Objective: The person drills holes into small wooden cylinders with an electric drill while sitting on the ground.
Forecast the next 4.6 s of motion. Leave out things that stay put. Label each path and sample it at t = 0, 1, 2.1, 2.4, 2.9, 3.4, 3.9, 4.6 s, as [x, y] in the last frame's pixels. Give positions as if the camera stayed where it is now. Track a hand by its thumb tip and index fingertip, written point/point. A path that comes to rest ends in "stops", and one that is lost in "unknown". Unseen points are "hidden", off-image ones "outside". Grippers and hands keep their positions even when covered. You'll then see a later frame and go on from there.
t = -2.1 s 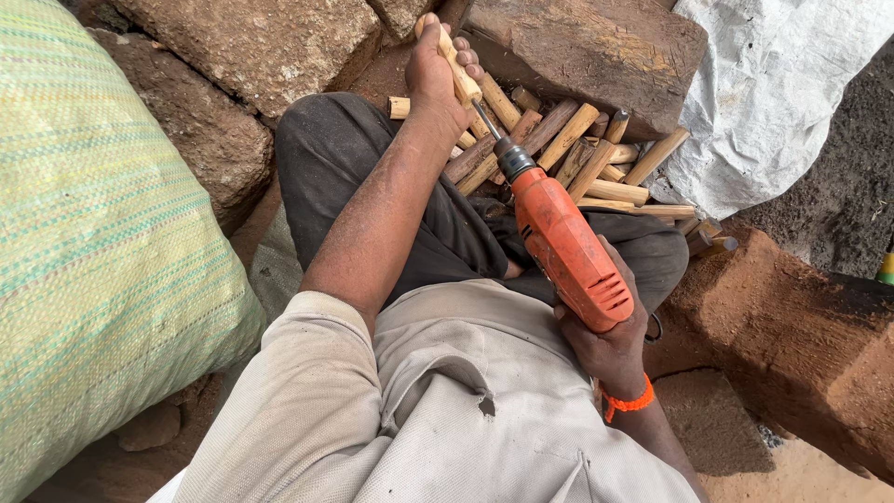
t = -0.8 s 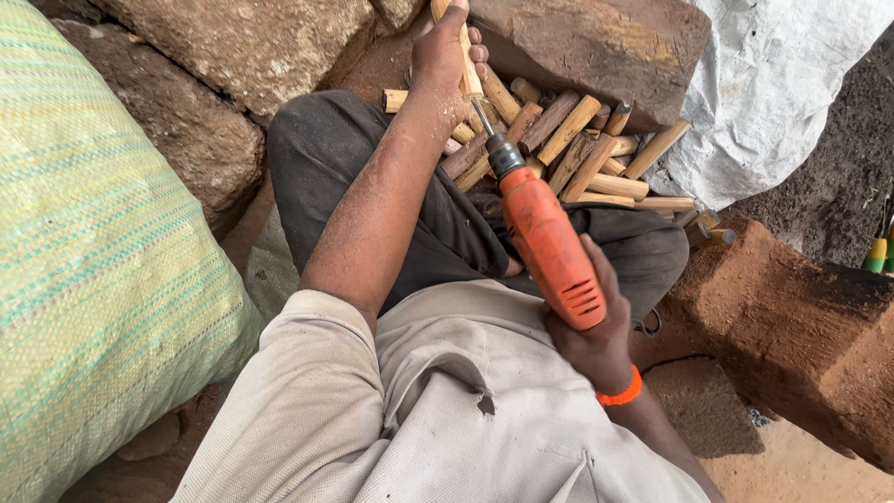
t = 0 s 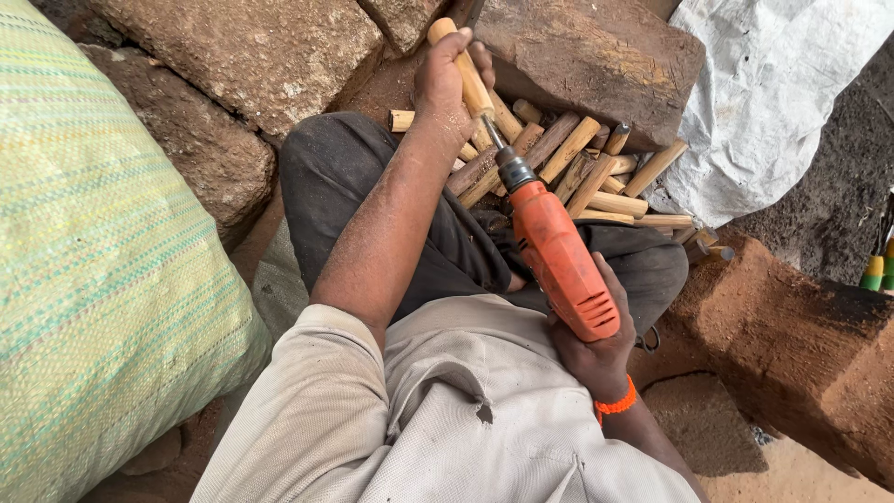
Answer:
orange electric drill: [557, 251] [548, 253] [536, 250] [533, 248] [562, 242] [543, 248] [546, 240] [538, 230]
left hand: [466, 33]/[472, 40] [479, 40]/[474, 41] [480, 39]/[473, 37] [481, 42]/[476, 41] [469, 32]/[466, 41] [479, 40]/[473, 43] [477, 44]/[470, 45] [481, 48]/[472, 48]
right hand: [553, 312]/[598, 257] [544, 308]/[589, 255] [534, 305]/[574, 251] [532, 299]/[572, 251] [548, 305]/[587, 252] [535, 300]/[580, 247] [537, 294]/[582, 238] [532, 281]/[574, 228]

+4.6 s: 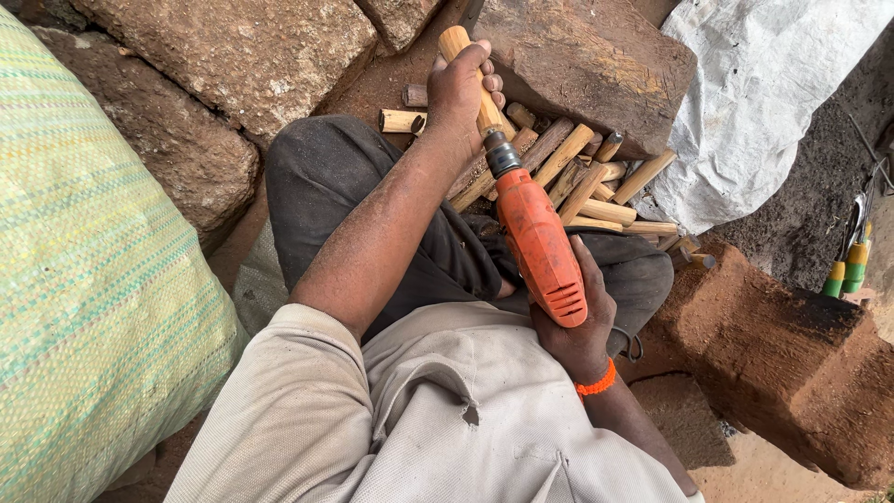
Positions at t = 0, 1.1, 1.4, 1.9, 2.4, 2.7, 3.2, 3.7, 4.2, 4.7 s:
orange electric drill: [538, 240] [553, 269] [538, 247] [536, 231] [532, 231] [537, 248] [611, 286] [634, 260] [627, 253] [641, 244]
pale wooden cylinder: [472, 80] [467, 73] [474, 82] [469, 74] [463, 76] [456, 81] [449, 25] [468, 16] [452, 118] [439, 115]
left hand: [485, 48]/[476, 47] [475, 26]/[474, 38] [488, 36]/[475, 33] [481, 37]/[463, 21] [475, 28]/[462, 28] [470, 30]/[462, 37] outside [458, 14]/[433, 19] [463, 132]/[469, 104] [450, 130]/[452, 106]
right hand: [530, 291]/[575, 240] [541, 329]/[594, 275] [529, 306]/[575, 251] [525, 283]/[571, 228] [531, 294]/[572, 233] [530, 313]/[574, 250] [586, 348]/[593, 302] [620, 292]/[615, 259] [617, 281]/[613, 251] [631, 271]/[631, 242]

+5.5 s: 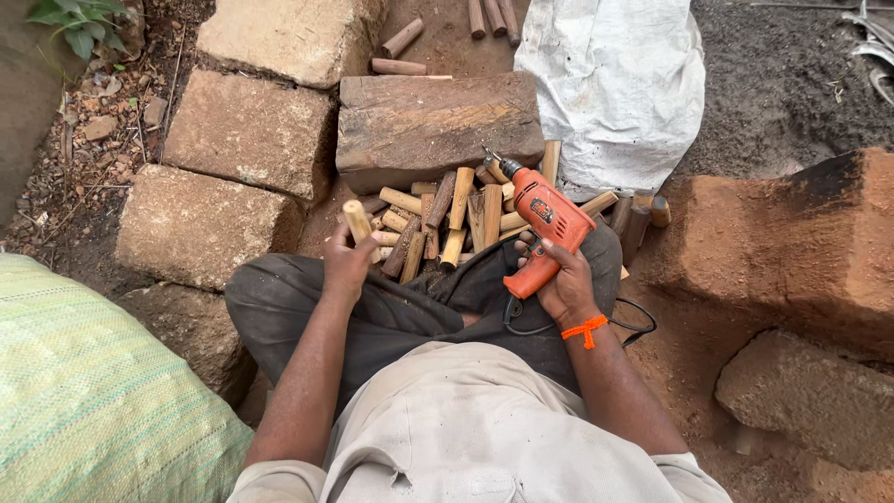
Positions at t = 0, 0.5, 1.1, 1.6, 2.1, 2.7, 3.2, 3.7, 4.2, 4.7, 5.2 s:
orange electric drill: [546, 215] [553, 214] [559, 222] [538, 223] [464, 261] [456, 262] [451, 264] [439, 273] [432, 277] [424, 278] [422, 279]
pale wooden cylinder: [360, 228] [380, 230] [366, 299] [321, 201] [339, 202] [346, 200] [346, 201] [343, 197] [346, 195] [350, 196] [355, 196]
left hand: [374, 234]/[368, 218] [399, 233]/[386, 198] [409, 298]/[387, 266] [293, 186]/[316, 186] [306, 195]/[327, 184] [314, 192]/[335, 185] [317, 192]/[334, 188] [320, 180]/[334, 182] [329, 177]/[341, 181] [336, 177]/[347, 183] [345, 175]/[354, 183]
right hand: [547, 242]/[543, 220] [553, 245]/[546, 220] [559, 250]/[550, 232] [544, 271]/[539, 231] [488, 325]/[479, 292] [484, 325]/[472, 292] [473, 317]/[467, 280] [464, 323]/[456, 256] [459, 325]/[448, 258] [450, 321]/[439, 259] [451, 322]/[438, 262]

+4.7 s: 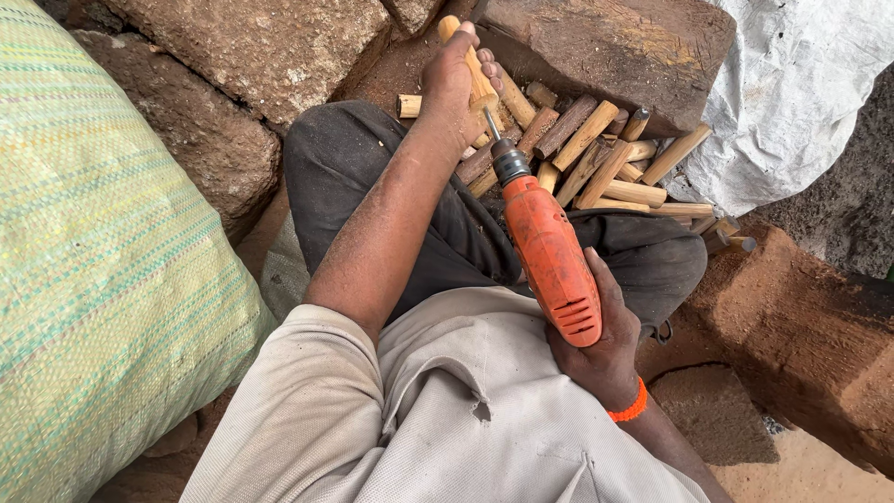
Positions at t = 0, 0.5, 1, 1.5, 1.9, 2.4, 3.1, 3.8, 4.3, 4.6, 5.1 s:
orange electric drill: [548, 253] [541, 250] [550, 246] [542, 240] [539, 236] [537, 228] [536, 220] [557, 252] [682, 273] [689, 271] [675, 269]
pale wooden cylinder: [468, 64] [473, 68] [470, 62] [470, 66] [473, 71] [475, 74] [477, 74] [469, 68] [456, 54] [452, 14] outside
left hand: [469, 28]/[474, 43] [480, 32]/[481, 49] [480, 28]/[483, 34] [489, 44]/[480, 49] [491, 49]/[483, 56] [494, 53]/[482, 57] [496, 53]/[488, 57] [486, 45]/[485, 48] [472, 79]/[449, 46] [462, 50]/[441, 3] outside
right hand: [547, 311]/[592, 253] [544, 310]/[584, 252] [547, 309]/[593, 248] [542, 294]/[583, 237] [540, 289]/[578, 232] [535, 279]/[575, 225] [540, 288]/[577, 220] [556, 325]/[600, 261] [664, 322]/[672, 279] [671, 316]/[666, 276] [660, 314]/[654, 274]

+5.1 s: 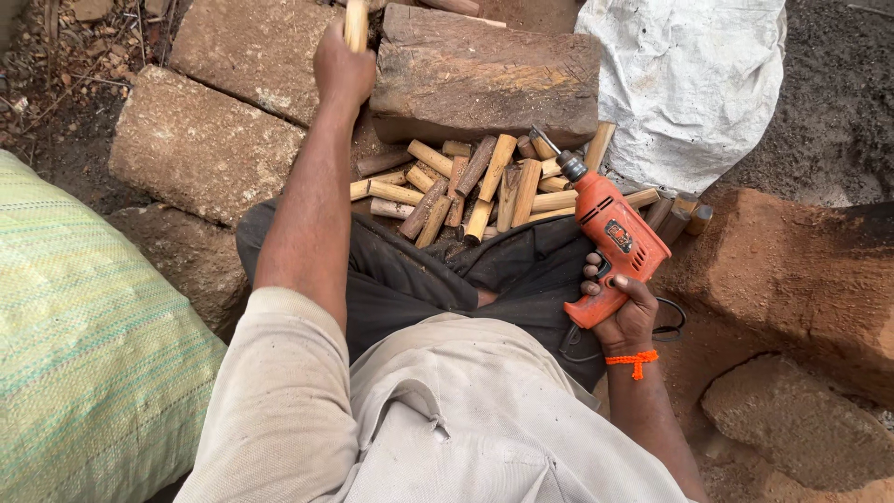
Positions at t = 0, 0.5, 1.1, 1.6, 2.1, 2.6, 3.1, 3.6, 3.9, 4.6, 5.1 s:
orange electric drill: [616, 231] [612, 230] [611, 215] [607, 211] [608, 213] [583, 223] [498, 236] [496, 232] [497, 231] [487, 241] [474, 239]
pale wooden cylinder: [356, 25] outside hidden hidden hidden hidden hidden hidden hidden hidden hidden
dark brown wooden cylinder: [475, 166] [475, 166] [475, 166] [475, 166] [465, 155] [398, 131] [349, 136] [352, 134] [353, 134] [353, 131] [358, 124]
left hand: [368, 54]/[347, 29] outside [381, 139]/[377, 126] [432, 162]/[443, 128] [461, 169]/[459, 150] [387, 98]/[408, 108] [308, 120]/[340, 113] [314, 117]/[345, 112] [317, 118]/[348, 112] [318, 115]/[347, 109] [339, 99]/[358, 102]
right hand: [617, 277]/[606, 243] [617, 273]/[605, 242] [615, 261]/[604, 230] [610, 260]/[599, 227] [613, 258]/[603, 228] [583, 268]/[583, 231] [512, 304]/[509, 262] [512, 302]/[508, 262] [513, 302]/[509, 260] [498, 303]/[502, 265] [479, 298]/[493, 234]

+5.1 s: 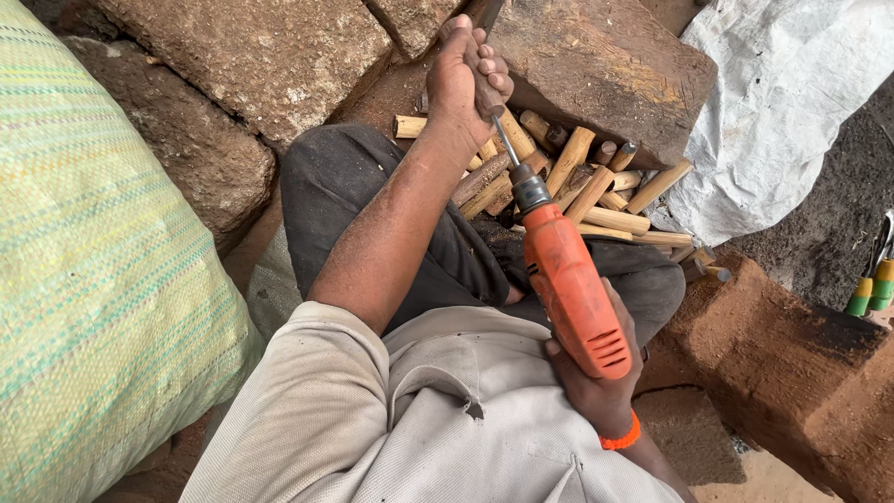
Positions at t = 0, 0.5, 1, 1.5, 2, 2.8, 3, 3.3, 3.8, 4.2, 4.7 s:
orange electric drill: [571, 282] [552, 288] [550, 286] [549, 287] [549, 287] [547, 289] [546, 289] [546, 289] [544, 288] [556, 278] [564, 272]
left hand: [461, 21]/[476, 34] [462, 22]/[476, 35] [474, 25]/[481, 40] [483, 33]/[485, 46] [485, 34]/[486, 45] [485, 31]/[489, 52] [486, 34]/[489, 52] [486, 36]/[487, 51] [493, 37]/[491, 45] [481, 43]/[487, 48] [482, 33]/[483, 45]
right hand: [550, 342]/[601, 291] [538, 332]/[590, 288] [536, 328]/[591, 287] [536, 328]/[591, 288] [538, 330]/[591, 288] [541, 330]/[591, 288] [540, 329]/[590, 287] [538, 329]/[588, 286] [536, 328]/[587, 284] [540, 326]/[594, 277] [545, 329]/[597, 277]

